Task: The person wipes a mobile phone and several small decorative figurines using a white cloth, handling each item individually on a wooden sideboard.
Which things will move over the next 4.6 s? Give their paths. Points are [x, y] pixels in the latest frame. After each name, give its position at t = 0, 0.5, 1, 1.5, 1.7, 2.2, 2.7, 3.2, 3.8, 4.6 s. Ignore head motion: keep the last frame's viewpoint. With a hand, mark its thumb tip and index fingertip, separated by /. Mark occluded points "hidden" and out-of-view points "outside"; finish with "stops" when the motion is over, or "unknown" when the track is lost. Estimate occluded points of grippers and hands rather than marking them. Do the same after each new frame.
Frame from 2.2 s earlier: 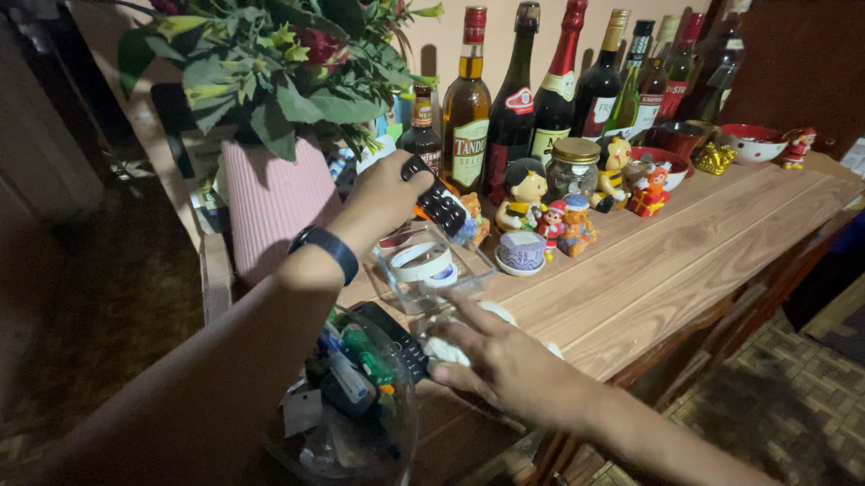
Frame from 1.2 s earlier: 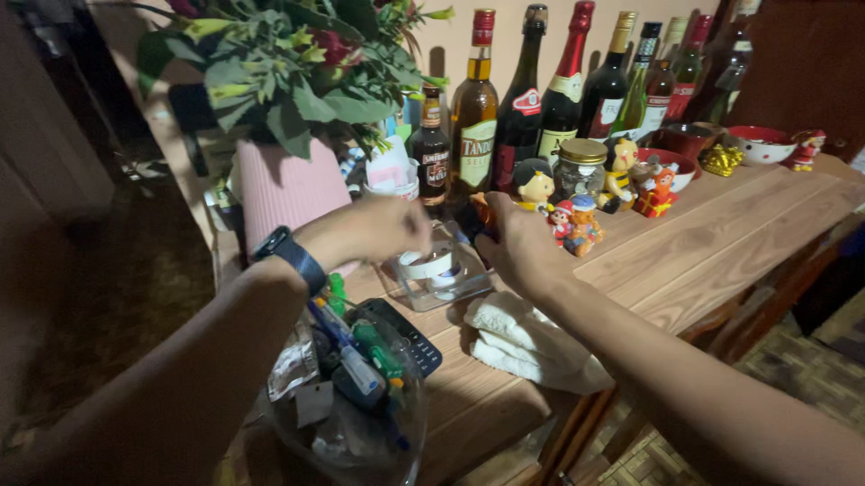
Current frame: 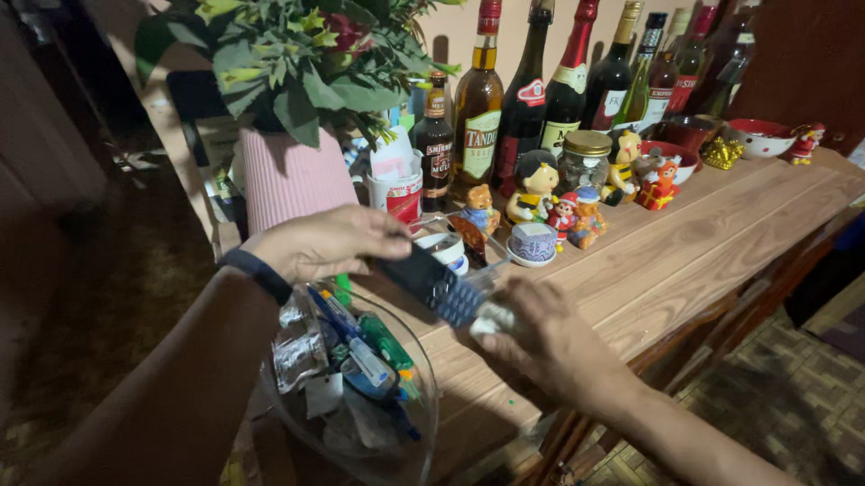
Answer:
black keypad mobile phone: [428, 281] [427, 243] [477, 286] [495, 283] [506, 270] [517, 254] [509, 257] [482, 248] [539, 271] [540, 323]
white cloth: [497, 321] [432, 324] [498, 380] [520, 362] [568, 307] [535, 318] [510, 325] [564, 295] [580, 327] [588, 320]
left hand: [405, 249]/[412, 242] [417, 194]/[432, 200] [454, 246]/[468, 225] [474, 236]/[489, 216] [486, 225]/[502, 203] [512, 205]/[528, 183] [511, 207]/[526, 186] [469, 201]/[482, 179] [520, 230]/[529, 211] [449, 384]/[485, 372]
right hand: [482, 337]/[495, 283] [449, 361]/[417, 326] [521, 391]/[491, 368] [541, 385]/[506, 348] [569, 324]/[547, 303] [538, 340]/[514, 315] [519, 342]/[493, 313] [583, 310]/[554, 275] [539, 282]/[534, 265] [546, 305]/[558, 273]

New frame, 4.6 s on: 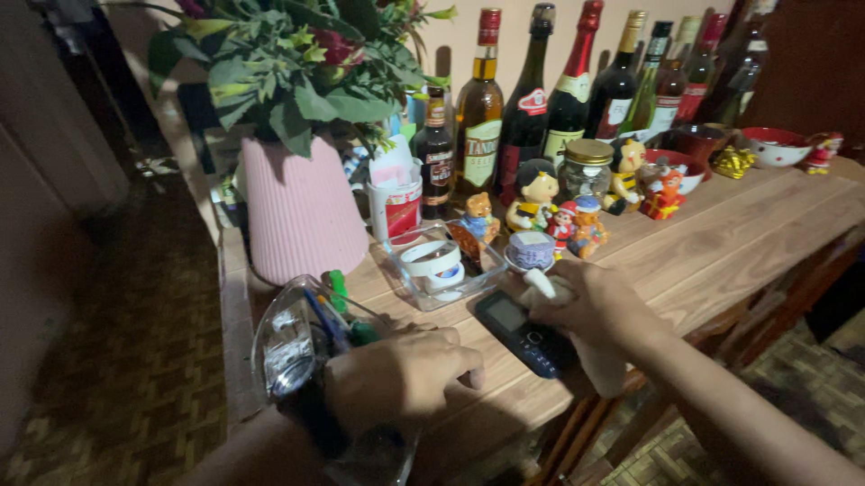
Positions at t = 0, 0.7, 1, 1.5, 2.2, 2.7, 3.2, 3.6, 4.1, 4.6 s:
black keypad mobile phone: [524, 333] [504, 318] [494, 310] [493, 309] [496, 304] [508, 297] [444, 336] [420, 346] [459, 374] [459, 374]
white cloth: [574, 331] [520, 339] [520, 339] [523, 332] [527, 326] [536, 316] [476, 361] [449, 370] [558, 333] [562, 308]
brown translucent hair clip: [466, 243] [466, 243] [466, 243] hidden hidden [444, 254] [438, 248] [440, 243] [440, 250] [440, 255]
square glass dish with tape rolls: [439, 266] [439, 266] [425, 257] [426, 264] [416, 260] [414, 274] [415, 274] [416, 269] [399, 275] [399, 275]
left hand: [431, 396]/[469, 383] [497, 295]/[515, 279] [482, 288]/[498, 278] [460, 280]/[472, 275] [439, 287]/[451, 285] [421, 303]/[436, 294] [426, 309]/[450, 293] [457, 294]/[466, 287] [503, 282]/[507, 264] [547, 262]/[523, 244]
right hand: [533, 314]/[546, 282] [499, 366]/[506, 293] [504, 363]/[515, 297] [507, 356]/[516, 290] [515, 352]/[521, 284] [524, 342]/[538, 287] [464, 391]/[480, 315] [432, 389]/[450, 322] [537, 315]/[529, 290] [558, 295]/[545, 272]

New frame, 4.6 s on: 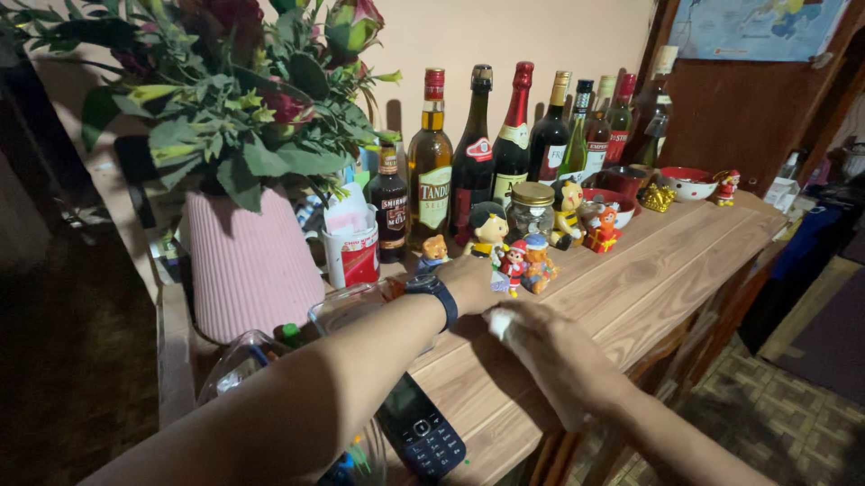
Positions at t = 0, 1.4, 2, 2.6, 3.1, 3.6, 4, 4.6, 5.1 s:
white cloth: [520, 344] [574, 331] [606, 347] [602, 339] [586, 331] [594, 317] [614, 326] [596, 324] [627, 332]
blue patterned ceramic cup: [497, 281] hidden [574, 318] [571, 315] [558, 314] [566, 298] [598, 286] [600, 299] [601, 310]
left hand: [505, 300]/[482, 283] [574, 335]/[525, 235] [602, 320]/[552, 286] [601, 312]/[560, 299] [576, 317]/[543, 292] [590, 305]/[553, 275] [616, 303]/[581, 260] [581, 302]/[544, 239] [626, 332]/[576, 270]
right hand: [515, 332]/[502, 310] [561, 274]/[546, 272] [603, 296]/[582, 294] [602, 288]/[570, 291] [583, 287]/[568, 281] [576, 282]/[552, 287] [595, 292]/[566, 292] [586, 296]/[582, 268] [611, 278]/[580, 289]

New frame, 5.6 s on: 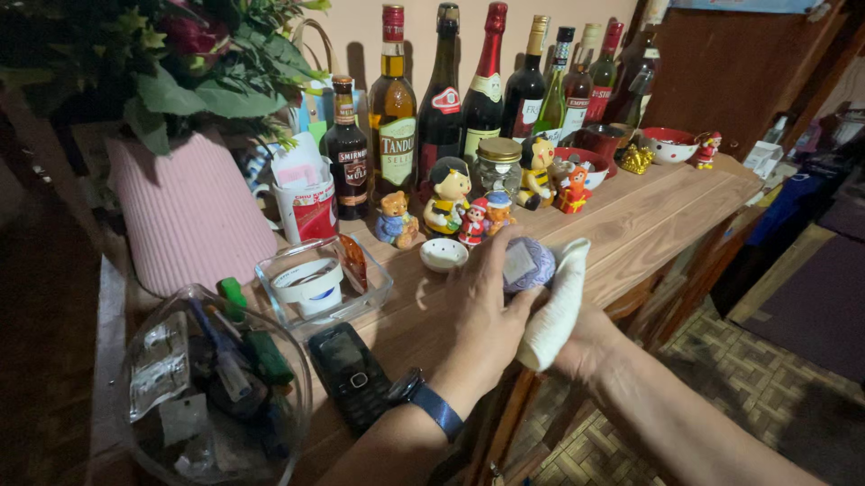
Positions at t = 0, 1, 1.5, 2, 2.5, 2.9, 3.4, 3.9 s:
white cloth: [558, 305] [565, 300] [569, 303] [546, 310] [535, 266] [527, 269] [586, 366] [584, 327]
blue patterned ceramic cup: [527, 265] [463, 302] stops
left hand: [537, 288]/[514, 228] [501, 269]/[449, 221] [465, 251]/[433, 220] [456, 253]/[439, 232] [499, 222]/[487, 212] [483, 230]/[509, 222] [521, 257]/[555, 261] [530, 241]/[572, 248]
right hand: [545, 258]/[505, 260] [573, 243]/[540, 254] [577, 247]/[556, 262] [545, 265]/[535, 266] [527, 235]/[544, 213] [511, 276]/[524, 249] [556, 320]/[560, 282] [594, 275]/[597, 253]

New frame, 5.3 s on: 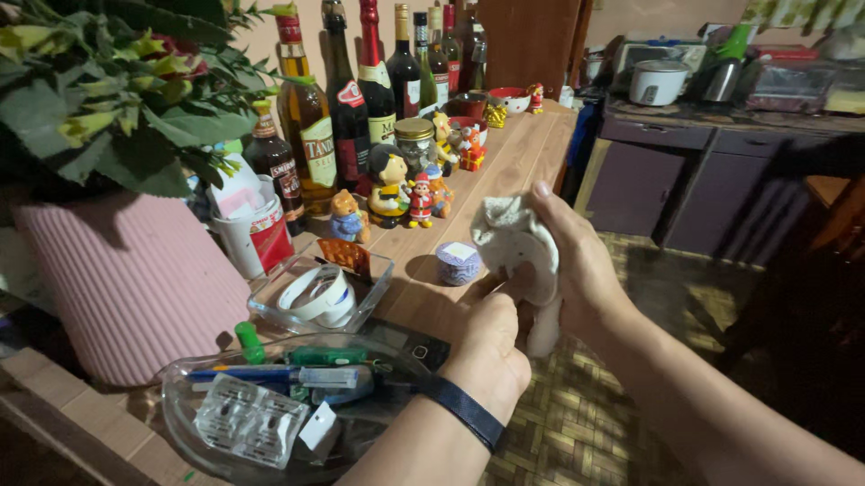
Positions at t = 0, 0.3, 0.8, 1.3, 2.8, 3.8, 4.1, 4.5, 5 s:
white cloth: [511, 240] [506, 247] [500, 248] [499, 332] [480, 337] [480, 337] [480, 337] [492, 255] [530, 261]
blue patterned ceramic cup: [458, 262] [458, 262] [458, 262] hidden [454, 270] [433, 289] [433, 290] [423, 292] [423, 292]
small white saucer: [528, 263] [525, 272] [523, 256] [496, 269] [430, 314] stops
left hand: [529, 267]/[524, 256] [523, 268]/[525, 264] [526, 299]/[511, 267] [482, 257]/[467, 229] [424, 294]/[431, 285] [422, 273]/[441, 267] [428, 255]/[437, 249] [480, 236]/[485, 236] [504, 205]/[486, 203]
right hand: [545, 187]/[506, 207] [558, 205]/[521, 211] [514, 253]/[528, 209] [488, 260]/[489, 267] [458, 289]/[463, 247] [436, 321]/[439, 266] [432, 316]/[444, 269] [512, 194]/[495, 228] [557, 181]/[536, 207]

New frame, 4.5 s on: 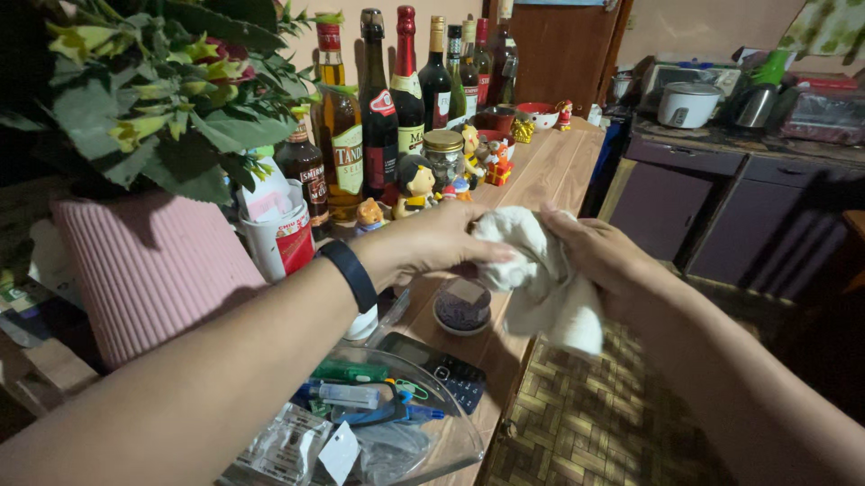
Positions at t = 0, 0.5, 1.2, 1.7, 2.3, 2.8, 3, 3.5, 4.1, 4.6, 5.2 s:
white cloth: [541, 277] [585, 286] [546, 301] [561, 274] [535, 272] [538, 275] [537, 282] [536, 274] [548, 250] [572, 245] [575, 250]
orange bear figurine in blue clothes: [369, 217] [369, 217] [369, 217] [375, 238] [472, 240] [487, 238] [489, 235] [486, 212] [496, 221] [511, 219] [507, 203]
left hand: [512, 250]/[514, 248] [539, 219]/[518, 216] [487, 200]/[501, 198] [394, 225]/[384, 210] [462, 221]/[477, 196] [490, 222]/[489, 187] [499, 222]/[491, 182] [512, 234]/[468, 195] [502, 255]/[508, 205] [512, 256]/[508, 211] [523, 228]/[519, 209]
right hand: [546, 207]/[525, 241] [595, 195]/[569, 221] [579, 233]/[542, 239] [559, 226]/[539, 227] [503, 227]/[496, 221] [514, 230]/[507, 228] [513, 234]/[504, 235] [525, 234]/[514, 223] [519, 238]/[515, 218] [546, 221]/[543, 200] [548, 220]/[538, 204]

